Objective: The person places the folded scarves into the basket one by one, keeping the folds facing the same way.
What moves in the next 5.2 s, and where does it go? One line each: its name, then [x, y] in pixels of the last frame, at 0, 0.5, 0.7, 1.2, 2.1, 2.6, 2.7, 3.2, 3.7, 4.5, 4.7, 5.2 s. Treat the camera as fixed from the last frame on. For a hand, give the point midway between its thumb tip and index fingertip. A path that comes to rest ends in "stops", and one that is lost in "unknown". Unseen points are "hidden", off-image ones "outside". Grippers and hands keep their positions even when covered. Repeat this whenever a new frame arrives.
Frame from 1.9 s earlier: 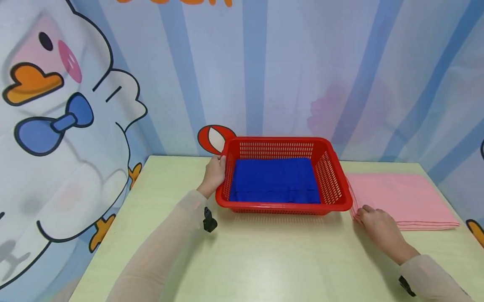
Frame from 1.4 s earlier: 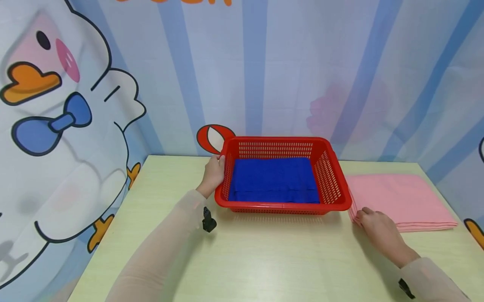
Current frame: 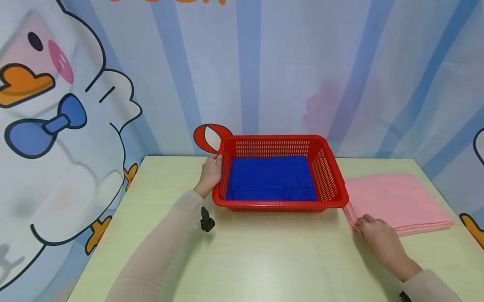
folded pink scarf: [396, 202] [395, 204] [395, 205] [395, 208] [395, 216] [394, 221] [395, 222] [394, 225] [394, 227] [393, 231] [392, 232] [390, 236]
right hand: [351, 223] [352, 226] [353, 228] [354, 232] [355, 243] [355, 251] [355, 252] [354, 255] [355, 258] [354, 263] [352, 264] [349, 268]

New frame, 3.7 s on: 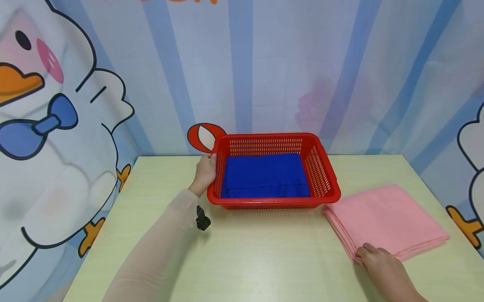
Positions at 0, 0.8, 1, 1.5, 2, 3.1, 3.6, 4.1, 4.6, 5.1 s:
folded pink scarf: [384, 221] [383, 224] [382, 226] [380, 229] [379, 233] [374, 239] [372, 240] [370, 242] [368, 242] [366, 243]
right hand: [347, 251] [347, 256] [344, 258] [342, 261] [337, 264] [329, 266] [329, 267] [327, 269] [321, 269] [317, 268]

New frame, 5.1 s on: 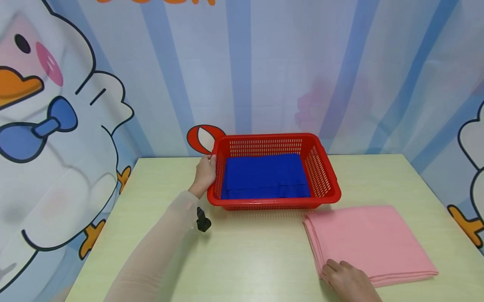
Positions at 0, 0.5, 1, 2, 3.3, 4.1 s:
folded pink scarf: [367, 243] [366, 244] [364, 245] [361, 247] [356, 250] [349, 252]
right hand: [318, 269] [317, 270] [315, 270] [315, 272] [302, 276] [292, 286]

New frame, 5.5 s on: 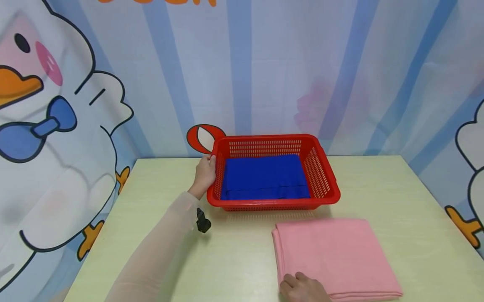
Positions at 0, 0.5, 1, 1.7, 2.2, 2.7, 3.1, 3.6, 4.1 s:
folded pink scarf: [334, 258] [326, 259] [322, 261] [316, 263] [309, 264] [305, 264] [303, 265] [299, 267] [294, 268]
right hand: [276, 289] [268, 290] [265, 294] [257, 296] [250, 297] [247, 298] [245, 297] [243, 296] [238, 300]

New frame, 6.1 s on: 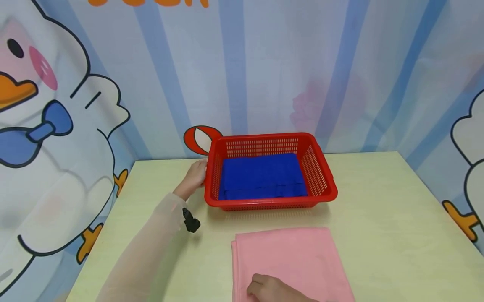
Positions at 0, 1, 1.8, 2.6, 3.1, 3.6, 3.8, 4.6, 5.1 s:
left hand: [211, 161] [203, 183] [209, 205] [221, 230] [229, 245] [232, 249] [233, 251] [238, 255] [238, 257]

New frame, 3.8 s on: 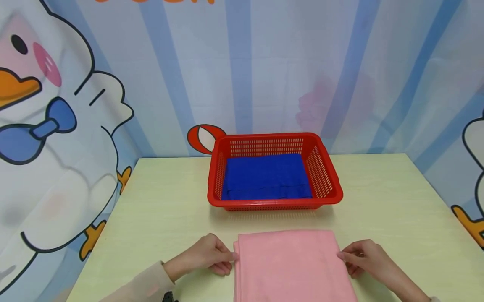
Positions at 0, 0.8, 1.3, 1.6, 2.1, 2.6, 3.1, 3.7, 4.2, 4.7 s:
left hand: [236, 252] [241, 256] [240, 258] [240, 257] [241, 257] [243, 261] [246, 261] [246, 259] stops

